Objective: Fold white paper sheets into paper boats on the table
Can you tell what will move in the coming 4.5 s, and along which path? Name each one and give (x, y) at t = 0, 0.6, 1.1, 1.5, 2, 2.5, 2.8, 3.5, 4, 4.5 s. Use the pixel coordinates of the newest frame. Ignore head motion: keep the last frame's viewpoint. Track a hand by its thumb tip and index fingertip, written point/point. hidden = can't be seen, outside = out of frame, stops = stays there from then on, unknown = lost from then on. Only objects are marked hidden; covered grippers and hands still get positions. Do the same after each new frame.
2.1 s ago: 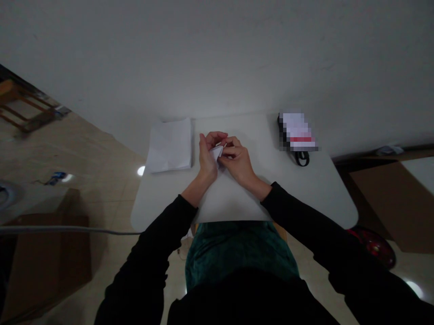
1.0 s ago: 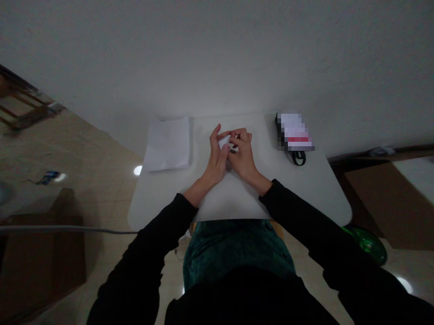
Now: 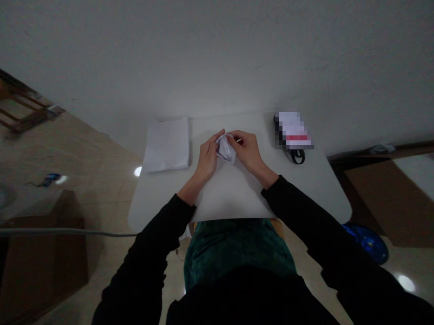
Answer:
folded white paper boat: (226, 149) (226, 151) (223, 153) (223, 151) (222, 146) (224, 147) (224, 144) (225, 141) (219, 144) (218, 140)
left hand: (219, 137)/(227, 133) (224, 139)/(229, 136) (222, 137)/(223, 143) (223, 138)/(224, 143) (223, 139)/(227, 146) (222, 137)/(226, 156) (223, 141)/(228, 153) (225, 149)/(228, 142) (220, 139)/(223, 140) (217, 138)/(224, 149)
right hand: (225, 136)/(222, 140) (226, 142)/(224, 142) (222, 140)/(225, 151) (224, 140)/(224, 149) (223, 144)/(223, 148) (224, 141)/(224, 145) (225, 145)/(222, 144) (226, 147)/(223, 138) (226, 131)/(223, 141) (225, 131)/(227, 148)

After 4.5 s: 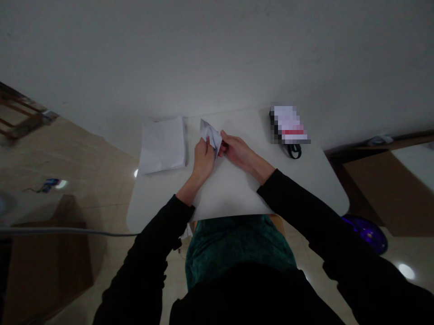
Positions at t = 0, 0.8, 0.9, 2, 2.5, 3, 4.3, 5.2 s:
left hand: (212, 136)/(220, 147) (216, 135)/(218, 149) (207, 130)/(217, 143) (218, 136)/(223, 141) (219, 133)/(224, 144) (219, 137)/(223, 144) (222, 136)/(222, 144) (220, 132)/(223, 142)
right hand: (219, 129)/(222, 146) (216, 137)/(220, 144) (219, 134)/(219, 139) (221, 135)/(219, 139) (224, 139)/(219, 142) (223, 143)/(211, 140) (221, 142)/(221, 148) (222, 140)/(219, 143)

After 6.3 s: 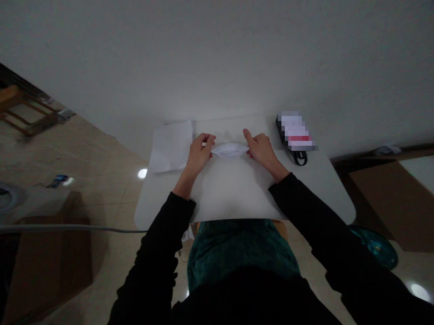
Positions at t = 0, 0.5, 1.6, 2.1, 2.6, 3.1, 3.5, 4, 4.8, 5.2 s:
folded white paper boat: (229, 150) (221, 159) (221, 133) (215, 134) (201, 125) (201, 119) stops
white paper sheet: (172, 147) (172, 147) (172, 147) (172, 147) (172, 147) (172, 147) (172, 147) (178, 147) (229, 129) (229, 140)
left hand: (213, 136)/(216, 140) (200, 130)/(203, 131) (193, 131)/(198, 128) (184, 129)/(187, 125) (180, 129)/(183, 125) (191, 142)/(181, 139) (193, 144)/(170, 129) (176, 139)/(172, 140) (212, 128)/(201, 135) (222, 138)/(218, 140)
right hand: (242, 129)/(248, 152) (235, 170)/(237, 160) (239, 131)/(239, 126) (231, 138)/(228, 137) (216, 129)/(213, 130) (229, 142)/(227, 140) (233, 142)/(229, 142) (234, 143)/(230, 144) (252, 128)/(240, 135) (245, 136)/(240, 135)

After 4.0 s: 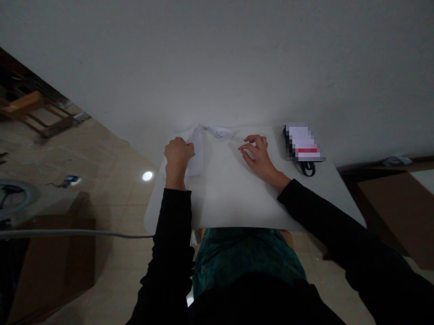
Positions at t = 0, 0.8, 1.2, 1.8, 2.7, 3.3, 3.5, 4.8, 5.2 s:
white paper sheet: (188, 153) (240, 137) (239, 147) (241, 146) (241, 166) (250, 166) (250, 166) (257, 165) (257, 168)
left hand: (187, 146)/(183, 146) (224, 137)/(212, 142) (233, 146)/(228, 147) (232, 154)/(225, 135) (241, 154)/(237, 157) (248, 150)/(245, 150) (248, 149)/(243, 150) (252, 147)/(244, 145) (251, 146)/(243, 142)
right hand: (243, 151)/(239, 151) (262, 138)/(250, 143) (254, 144)/(249, 143) (254, 156)/(250, 160) (256, 159)/(256, 166) (257, 152)/(261, 158) (258, 150)/(262, 157) (265, 144)/(266, 150) (261, 147)/(265, 155)

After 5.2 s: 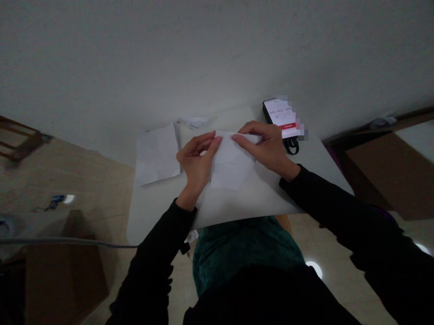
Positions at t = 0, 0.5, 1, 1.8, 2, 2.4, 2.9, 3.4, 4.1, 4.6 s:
white paper sheet: (231, 161) (233, 162) (236, 166) (244, 138) (244, 137) (238, 155) (241, 160) (226, 140) (229, 142) (230, 148)
left hand: (221, 136)/(214, 132) (221, 136)/(216, 135) (234, 144)/(229, 139) (224, 139)/(221, 132) (224, 139)/(224, 138) (239, 149)/(229, 146) (237, 147)/(225, 164) (215, 135)/(210, 155) (217, 135)/(213, 153) (221, 140)/(215, 157)
right hand: (231, 136)/(239, 143) (233, 137)/(241, 144) (232, 134)/(239, 141) (262, 102)/(259, 112) (263, 103)/(257, 111) (241, 126)/(239, 128) (239, 126)/(240, 130) (225, 138)/(232, 149) (238, 124)/(241, 131) (242, 122)/(242, 123)

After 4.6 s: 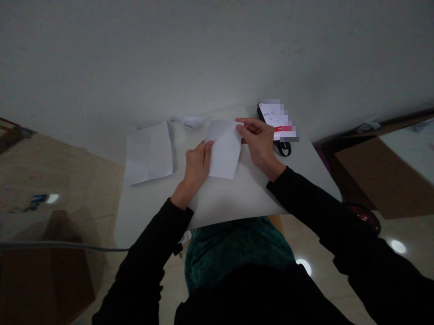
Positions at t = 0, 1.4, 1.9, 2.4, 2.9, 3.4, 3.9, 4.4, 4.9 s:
white paper sheet: (224, 149) (205, 136) (195, 132) (206, 137) (218, 145) (224, 152) (210, 137) (205, 146) (211, 153)
left hand: (215, 141)/(208, 157) (208, 137)/(200, 148) (199, 132)/(193, 147) (210, 137)/(204, 144) (220, 146)/(216, 150) (226, 153)/(220, 156) (211, 140)/(207, 136) (207, 145)/(204, 140) (209, 144)/(210, 146)
right hand: (236, 123)/(236, 124) (217, 146)/(218, 158) (215, 148)/(220, 159) (216, 149)/(233, 165) (226, 138)/(243, 152) (242, 122)/(250, 142) (224, 146)/(217, 149) (220, 154)/(216, 156) (220, 145)/(228, 155)

